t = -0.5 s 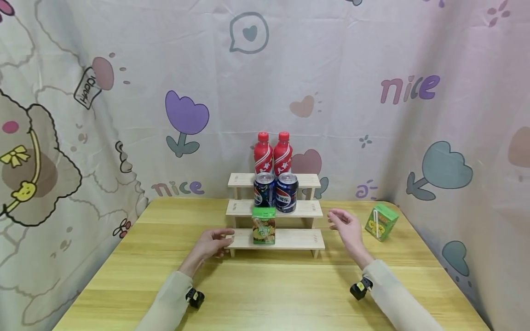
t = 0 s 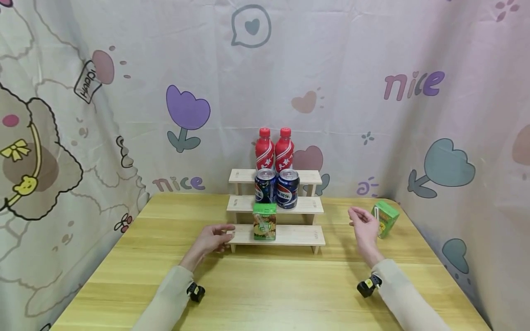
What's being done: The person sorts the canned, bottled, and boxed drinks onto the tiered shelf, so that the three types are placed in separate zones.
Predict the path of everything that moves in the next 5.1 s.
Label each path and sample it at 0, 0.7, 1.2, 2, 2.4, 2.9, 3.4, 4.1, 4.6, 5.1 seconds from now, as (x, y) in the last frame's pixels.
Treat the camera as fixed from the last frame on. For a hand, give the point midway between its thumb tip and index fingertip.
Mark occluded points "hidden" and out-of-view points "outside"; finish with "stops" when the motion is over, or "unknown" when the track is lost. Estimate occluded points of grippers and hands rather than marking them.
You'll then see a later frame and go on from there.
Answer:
green drink carton with yellow flowers: (384, 219) (384, 219) (381, 219) (379, 218) (372, 216) (361, 214) (352, 213) (341, 214) (337, 216) (334, 217)
right hand: (348, 210) (384, 212) (391, 212) (386, 213) (380, 211) (371, 207) (362, 207) (350, 207) (345, 208) (342, 209)

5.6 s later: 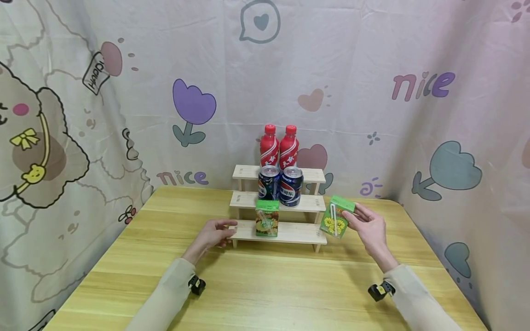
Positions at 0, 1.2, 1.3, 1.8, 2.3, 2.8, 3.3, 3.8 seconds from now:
green drink carton with yellow flowers: (337, 217) (316, 220) (314, 220) (304, 220) (297, 221) (292, 219) stops
right hand: (345, 209) (322, 212) (320, 212) (308, 212) (300, 212) (295, 211) stops

